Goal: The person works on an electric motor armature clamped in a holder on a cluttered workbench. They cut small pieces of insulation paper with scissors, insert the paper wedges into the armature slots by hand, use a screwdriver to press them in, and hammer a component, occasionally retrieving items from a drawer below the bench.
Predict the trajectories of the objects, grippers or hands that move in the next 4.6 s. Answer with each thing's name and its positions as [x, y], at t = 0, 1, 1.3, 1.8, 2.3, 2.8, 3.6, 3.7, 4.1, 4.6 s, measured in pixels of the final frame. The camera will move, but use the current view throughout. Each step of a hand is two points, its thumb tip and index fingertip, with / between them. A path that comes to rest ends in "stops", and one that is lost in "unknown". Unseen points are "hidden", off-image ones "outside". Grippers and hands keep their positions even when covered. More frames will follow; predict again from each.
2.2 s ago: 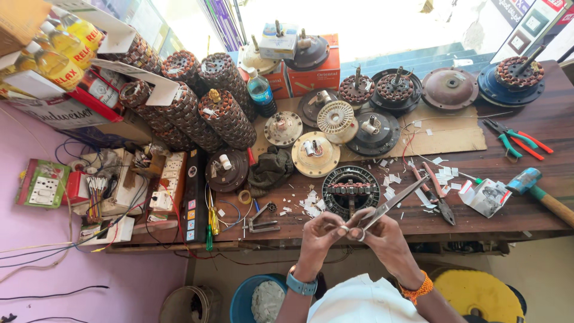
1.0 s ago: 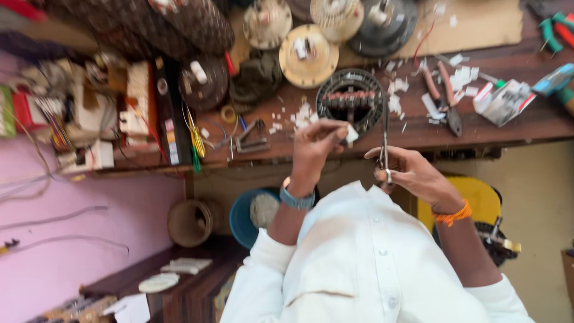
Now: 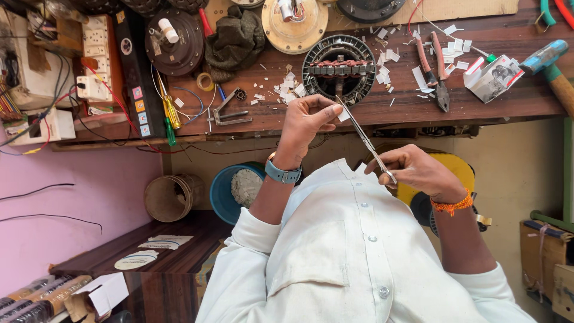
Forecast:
steel scissors: [366, 142] [365, 129] [380, 122] [385, 123] [382, 107] [353, 136] [354, 132] [354, 132] [357, 132] [378, 114]
small white insulation paper piece: [343, 114] hidden hidden [347, 136] [346, 123] [334, 104] [333, 102] [333, 101] [336, 101] [339, 96]
left hand: [337, 106]/[339, 106] [344, 152]/[349, 125] [350, 142]/[344, 126] [351, 136]/[346, 136] [342, 120]/[346, 110] [329, 96]/[332, 94] [327, 94]/[330, 93] [327, 93]/[330, 93] [330, 92]/[333, 95] [328, 98]/[331, 93]
right hand: [380, 181]/[369, 174] [351, 151]/[349, 136] [353, 145]/[356, 134] [350, 140]/[357, 131] [349, 131]/[354, 119] [361, 177]/[342, 162] [367, 173]/[352, 165] [367, 173]/[353, 165] [369, 174]/[358, 164] [368, 159]/[359, 144]

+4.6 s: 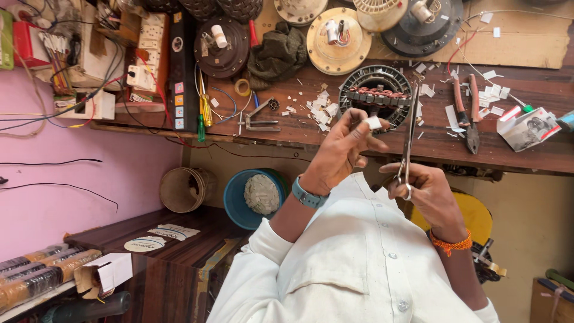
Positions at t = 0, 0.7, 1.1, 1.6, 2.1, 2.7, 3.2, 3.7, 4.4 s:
steel scissors: [408, 146] [375, 163] [376, 162] [412, 158] [396, 138] [407, 135] stops
small white insulation paper piece: [374, 123] [363, 131] [365, 130] [356, 123] [349, 143] [362, 156] [370, 154] [363, 151] [373, 147]
left hand: [363, 123]/[366, 119] [356, 129]/[359, 129] [358, 127]/[362, 128] [347, 119]/[352, 118] [347, 145]/[343, 141] [356, 158]/[354, 157] [366, 155]/[366, 155] [363, 151]/[358, 152] [373, 152]/[371, 149]
right hand: [391, 188]/[384, 172] [379, 212]/[368, 194] [383, 214]/[370, 195] [401, 195]/[397, 183] [400, 143]/[401, 136] [366, 161]/[366, 150] [371, 165]/[377, 157] [368, 151]/[365, 144] [374, 147]/[375, 135]

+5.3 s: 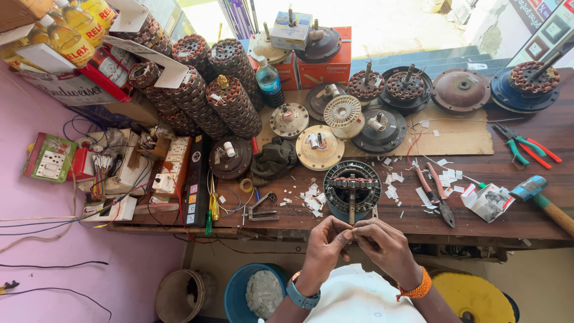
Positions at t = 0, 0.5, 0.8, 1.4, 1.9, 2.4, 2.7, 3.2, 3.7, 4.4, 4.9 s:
small white insulation paper piece: [352, 231] [351, 229] [353, 228] [357, 238] [374, 211] [371, 178] [369, 176] [364, 176] [357, 183] [358, 186] [360, 190]
left hand: [350, 230]/[350, 231] [351, 228]/[345, 230] [350, 228]/[346, 227] [357, 241]/[356, 230] [365, 213]/[364, 192] [363, 190]/[362, 152] [364, 188]/[364, 167] [362, 186]/[364, 168] [355, 191]/[360, 181] [359, 196]/[361, 181] [357, 203]/[362, 184]
right hand: [356, 237]/[358, 231] [357, 229]/[353, 224] [356, 229]/[354, 225] [364, 238]/[363, 240] [379, 212]/[378, 208] [377, 180]/[377, 176] [376, 186]/[371, 179] [369, 180]/[368, 172] [366, 189]/[363, 183] [367, 194]/[360, 188] [363, 198]/[363, 191]

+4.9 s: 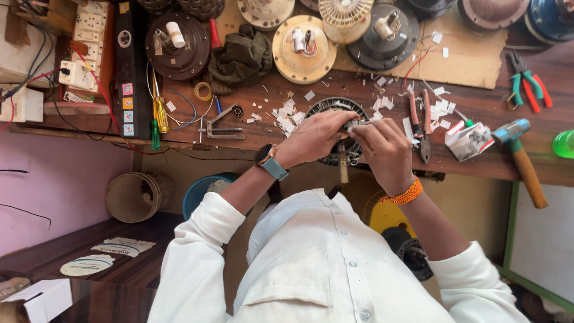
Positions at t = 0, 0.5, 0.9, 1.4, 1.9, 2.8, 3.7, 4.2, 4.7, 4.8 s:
small white insulation paper piece: [353, 126] [345, 154] [345, 152] [346, 147] hidden hidden hidden hidden hidden hidden
copper-wound motor armature with shaft: [345, 128] [343, 144] [343, 142] [343, 142] [346, 139] [348, 126] [364, 128] [362, 124] [365, 131] [365, 131]
green-handled screwdriver: [468, 123] [468, 123] [468, 123] [468, 123] [468, 123] [468, 123] [465, 138] [424, 154] [449, 156] [444, 156]
small white and red printed carton: [469, 141] [469, 141] [469, 141] [469, 141] [469, 141] [459, 138] [444, 121] stops
left hand: [344, 138]/[355, 116] [342, 159]/[344, 135] [342, 153]/[342, 135] [344, 151]/[341, 137] [351, 154]/[349, 135] [335, 134]/[334, 118] [355, 141]/[359, 121] [368, 134]/[371, 117] [358, 146]/[371, 125] [363, 146]/[372, 125]
right hand: [354, 135]/[358, 128] [347, 157]/[352, 137] [346, 153]/[352, 137] [346, 152]/[353, 138] [376, 169]/[372, 165] [472, 141]/[488, 136] [470, 139]/[473, 135] [429, 151]/[438, 143] [457, 163]/[459, 143] [455, 160]/[452, 142]

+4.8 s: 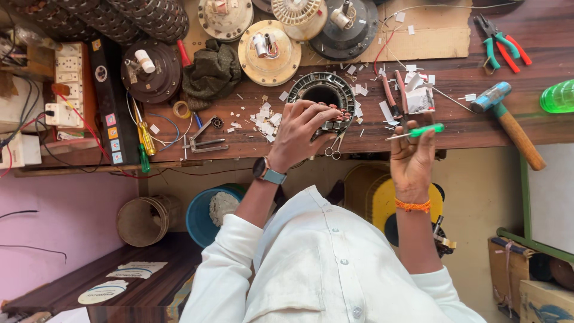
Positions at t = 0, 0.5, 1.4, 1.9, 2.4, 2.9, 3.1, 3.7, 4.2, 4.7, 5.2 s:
copper-wound motor armature with shaft: [327, 121] [326, 116] [329, 115] [329, 115] [330, 114] [328, 114] [330, 114] [315, 115] [314, 114] [310, 114] [308, 114]
green-handled screwdriver: [416, 132] [403, 134] [354, 135] [346, 131] [346, 138] [353, 136] [384, 126] [374, 120] [364, 116] [362, 105] [371, 108]
left hand: [334, 136]/[337, 113] [336, 129]/[334, 109] [325, 132]/[323, 109] [331, 131]/[329, 111] [330, 128]/[328, 111] [329, 129]/[326, 108] [319, 125]/[320, 105] [322, 128]/[330, 105] [326, 129]/[331, 107] [325, 128]/[331, 108] [312, 129]/[316, 103]
right hand: [429, 134]/[426, 117] [414, 133]/[415, 118] [353, 138]/[367, 130] [344, 137]/[353, 122] [331, 135]/[336, 126] [340, 131]/[343, 124] [370, 119]/[368, 115] [364, 116]/[363, 109] [353, 116]/[353, 108] [355, 104]/[352, 99] [367, 106]/[361, 103]

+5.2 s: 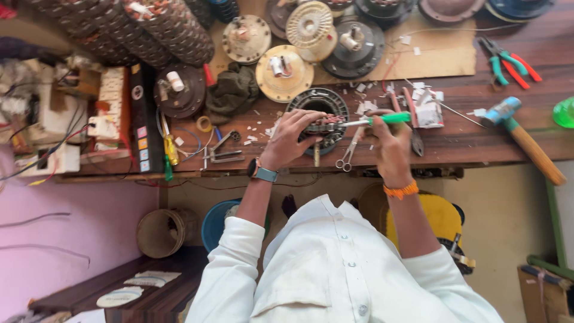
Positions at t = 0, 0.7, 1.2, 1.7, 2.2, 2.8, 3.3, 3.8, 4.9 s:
green-handled screwdriver: [377, 119] [362, 135] [338, 153] [359, 160] hidden hidden hidden hidden hidden
small white insulation paper piece: hidden hidden hidden hidden hidden [275, 146] [299, 165] [303, 172] [292, 160]
left hand: [321, 138]/[325, 114] [321, 133]/[332, 110] [324, 131]/[333, 111] [268, 148]/[267, 145] [289, 156]/[278, 146] [280, 145]/[273, 145] [295, 165]/[296, 161] [299, 174]/[296, 171] [300, 158]/[300, 155]
right hand: [373, 117]/[367, 115] [353, 134]/[353, 127] [328, 148]/[336, 138] [356, 159]/[357, 164] [363, 154]/[358, 152] [379, 162]/[372, 162] [322, 172]/[315, 170] [310, 176]/[307, 172] [339, 161]/[337, 158]

